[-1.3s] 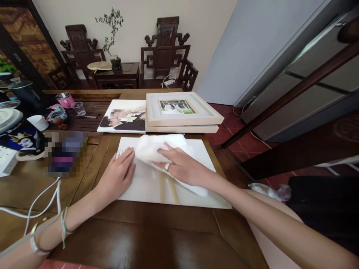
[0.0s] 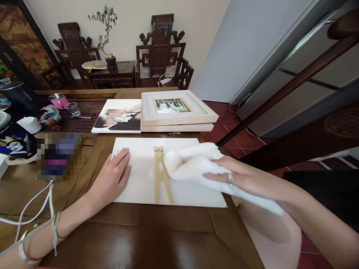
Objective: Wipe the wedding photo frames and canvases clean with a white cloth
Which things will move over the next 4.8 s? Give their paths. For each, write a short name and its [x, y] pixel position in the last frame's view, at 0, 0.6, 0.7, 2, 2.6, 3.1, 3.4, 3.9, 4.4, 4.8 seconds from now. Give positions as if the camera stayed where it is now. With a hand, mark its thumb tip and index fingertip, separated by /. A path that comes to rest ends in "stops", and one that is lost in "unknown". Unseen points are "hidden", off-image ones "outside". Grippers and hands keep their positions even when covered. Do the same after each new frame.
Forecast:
white fluffy cloth: [203, 168] [198, 162] [203, 176] [211, 196] [198, 163] [182, 155] [172, 150] [173, 195] [163, 156] [171, 213]
right hand: [203, 173]/[198, 171] [197, 172]/[188, 165] [213, 201]/[198, 194] [239, 235]/[222, 238] [215, 192]/[194, 187] unknown

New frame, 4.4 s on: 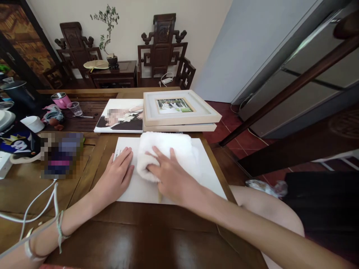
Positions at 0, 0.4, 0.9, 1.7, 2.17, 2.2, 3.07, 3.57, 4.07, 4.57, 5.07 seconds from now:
white fluffy cloth: [167, 155] [175, 212] [151, 154] [156, 148] [159, 144] [162, 144] [204, 172] [195, 152] [217, 199] [194, 146] [220, 207]
left hand: [132, 166]/[137, 153] [132, 166]/[137, 153] [120, 153]/[126, 143] [127, 159]/[130, 148] [133, 168]/[133, 151] stops
right hand: [164, 178]/[145, 173] [162, 246]/[153, 247] [143, 176]/[128, 171] [156, 161]/[142, 162] [148, 143]/[142, 146] [154, 144]/[147, 147] [225, 198]/[201, 192] [207, 173]/[190, 167] [244, 233]/[216, 225] [203, 165]/[192, 164] [250, 247]/[222, 242]

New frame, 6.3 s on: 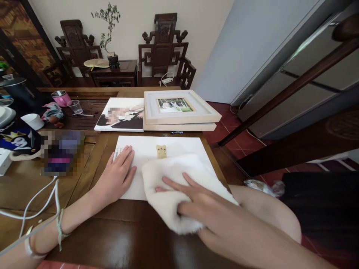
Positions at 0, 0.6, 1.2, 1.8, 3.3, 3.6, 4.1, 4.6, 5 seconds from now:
white fluffy cloth: [182, 188] [168, 165] [166, 154] [155, 203] [211, 181] [199, 156] [201, 159] [204, 171] [196, 147]
left hand: [134, 167]/[138, 152] [133, 166]/[137, 153] [131, 166]/[137, 153] [117, 149]/[125, 141] [135, 167]/[136, 153] stops
right hand: [202, 217]/[179, 225] [171, 191]/[149, 187] [169, 177]/[149, 171] [154, 246]/[141, 246] [233, 209]/[218, 211] [214, 180]/[197, 177] [217, 186]/[199, 184] [225, 197]/[203, 194] [198, 169]/[183, 167]

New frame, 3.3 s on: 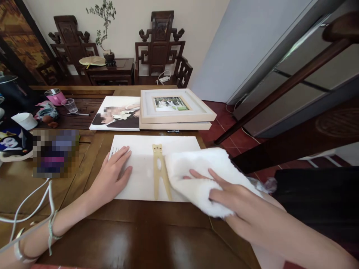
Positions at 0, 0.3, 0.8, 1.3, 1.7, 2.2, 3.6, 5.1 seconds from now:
white fluffy cloth: [205, 179] [194, 155] [196, 158] [198, 170] [191, 146] hidden [161, 146] [161, 202]
right hand: [226, 207]/[212, 209] [209, 179]/[192, 176] [211, 185]/[194, 183] [219, 195]/[197, 193] [194, 168]/[179, 166] unknown

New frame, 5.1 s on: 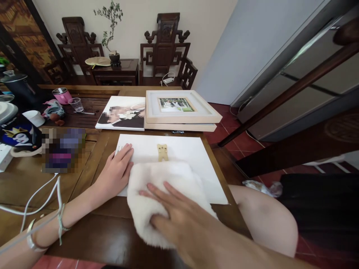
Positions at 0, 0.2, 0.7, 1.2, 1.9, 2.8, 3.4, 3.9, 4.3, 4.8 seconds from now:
white fluffy cloth: [167, 200] [163, 149] [155, 189] [158, 146] [185, 146] [190, 143] [192, 144] [194, 145] [217, 209] [179, 145]
left hand: [131, 163]/[137, 150] [132, 160]/[137, 147] [119, 146]/[126, 138] [134, 164]/[139, 152] stops
right hand: [166, 228]/[150, 225] [161, 169]/[143, 160] [149, 220]/[134, 218] [155, 150]/[144, 153] [182, 147]/[174, 149] [197, 161]/[186, 161] unknown

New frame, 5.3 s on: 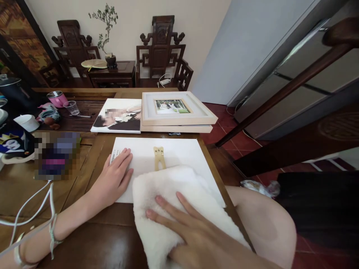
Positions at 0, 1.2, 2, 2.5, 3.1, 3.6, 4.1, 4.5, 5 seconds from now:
white fluffy cloth: [181, 214] [167, 185] [163, 207] [158, 147] [181, 144] [206, 188] [188, 150] [194, 161] [210, 194]
left hand: [130, 170]/[135, 156] [128, 170]/[135, 158] [123, 158]/[127, 148] [129, 170]/[134, 156] stops
right hand: [182, 250]/outside [180, 213]/[155, 216] [164, 245]/[149, 250] [163, 158]/[151, 162] [177, 143]/[167, 147] [219, 227]/[199, 231] [197, 175]/[184, 178] [199, 186]/[184, 188] [228, 228]/[210, 228]

